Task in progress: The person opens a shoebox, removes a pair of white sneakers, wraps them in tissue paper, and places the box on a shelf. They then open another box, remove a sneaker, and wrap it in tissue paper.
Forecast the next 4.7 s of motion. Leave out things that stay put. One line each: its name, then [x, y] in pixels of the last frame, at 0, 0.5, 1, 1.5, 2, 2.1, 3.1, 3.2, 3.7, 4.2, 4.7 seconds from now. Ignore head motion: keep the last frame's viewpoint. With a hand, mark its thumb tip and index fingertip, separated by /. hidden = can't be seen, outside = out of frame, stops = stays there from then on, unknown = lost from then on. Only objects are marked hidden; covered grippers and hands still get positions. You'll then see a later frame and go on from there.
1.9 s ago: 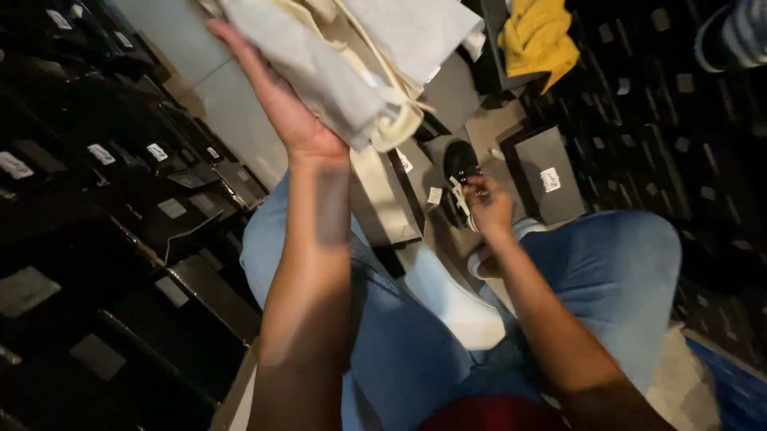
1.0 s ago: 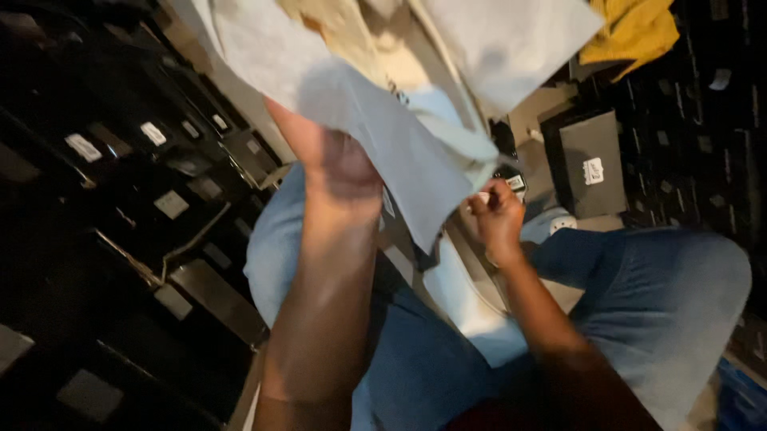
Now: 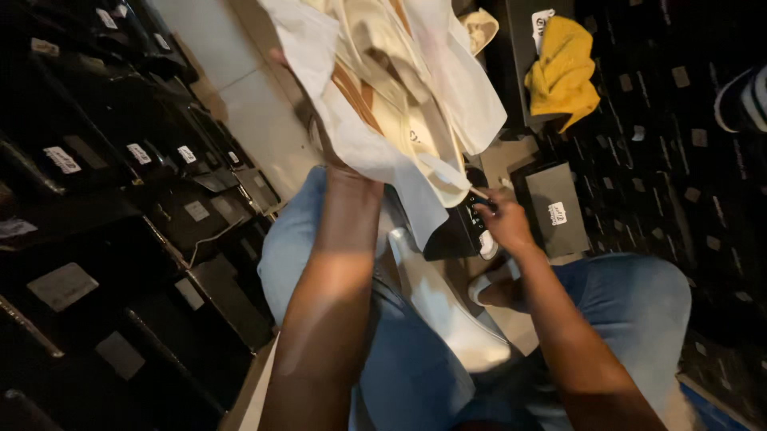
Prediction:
white tissue paper sheet: [360, 138] [501, 147] [514, 181] [420, 84] [304, 22] [294, 30] [320, 66] [317, 65] [329, 303] outside outside
cream sneaker with brown stripes: [395, 96] [555, 136] [528, 135] [542, 136] [487, 32] [503, 45] stops
black shoebox with white interior: [453, 233] [453, 233] [453, 233] [453, 233] [453, 233] [453, 233] [428, 211] [432, 211] [604, 411] outside outside
left hand: [302, 71]/[303, 30] [477, 107]/[497, 106] [550, 219]/[516, 141] [346, 72]/[364, 53] [206, 91]/[216, 46] [203, 90]/[212, 45] [257, 96]/[254, 41] [260, 98]/[254, 51] [169, 348]/[209, 286] outside outside
right hand: [473, 213]/[481, 206] [532, 208]/[572, 165] [510, 220]/[527, 202] [547, 144]/[553, 144] [507, 76]/[536, 34] [510, 80]/[544, 37] [437, 240]/[451, 229] [444, 241]/[456, 224] [626, 383]/[627, 341] outside outside

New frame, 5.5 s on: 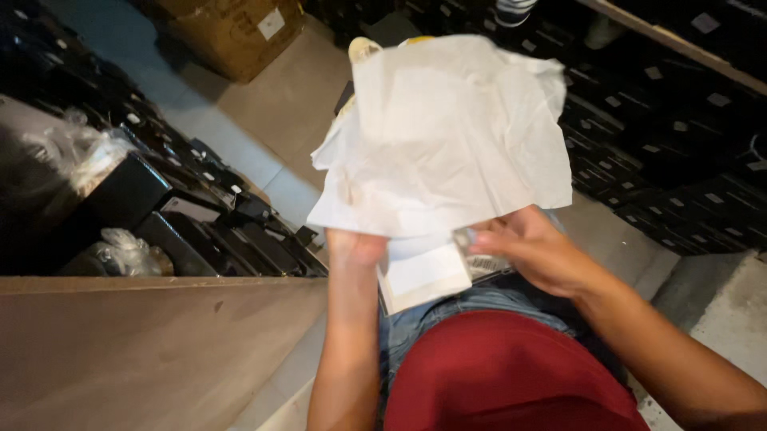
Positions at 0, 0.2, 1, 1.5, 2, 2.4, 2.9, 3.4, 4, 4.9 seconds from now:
white tissue paper sheet: [449, 138] [444, 133] [431, 178] [407, 166] [431, 174] [419, 160] [389, 168] [367, 189] [367, 219] [419, 188]
black shoebox with white interior: [443, 257] [471, 251] stops
left hand: [336, 175]/[355, 150] [345, 193]/[368, 174] [277, 191]/[270, 185] [243, 179]/[258, 159] [298, 196]/[274, 162] [283, 223]/[321, 168] [351, 237]/[329, 195] [373, 383]/[383, 335] [486, 189]/[464, 147] [525, 238]/[563, 181]
right hand: [476, 252]/[471, 207] [549, 179]/[532, 191] [551, 195]/[544, 171] [546, 208]/[543, 195] [569, 177]/[543, 162] [552, 190]/[537, 173] [481, 227]/[472, 231] [460, 230]/[446, 221] [484, 270]/[473, 246] [578, 83]/[580, 86]

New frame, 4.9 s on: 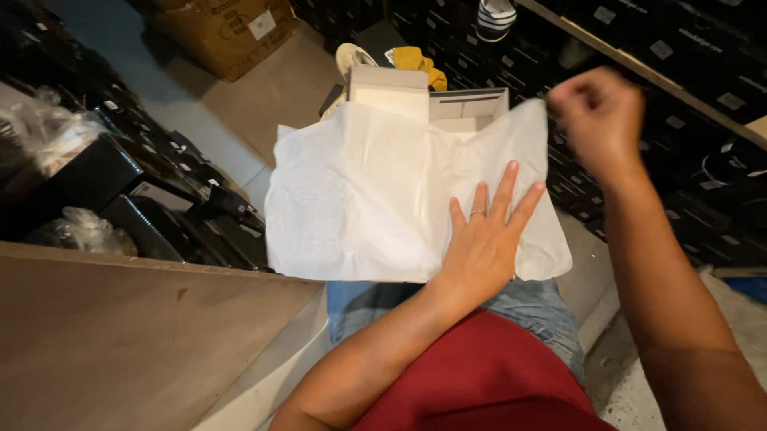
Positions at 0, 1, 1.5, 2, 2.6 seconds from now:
white tissue paper sheet: [401, 192] [412, 190] [405, 201] [397, 190] [374, 190]
black shoebox with white interior: [425, 162] [425, 162] [444, 156] [477, 114] [481, 117]
left hand: [502, 245]/[539, 191] [502, 237]/[522, 178] [493, 238]/[516, 179] [485, 218]/[479, 165] [481, 216]/[499, 185]
right hand: [556, 99]/[558, 103] [561, 165]/[556, 175] [482, 107]/[477, 96] [522, 120]/[503, 106] [528, 136]/[511, 120]

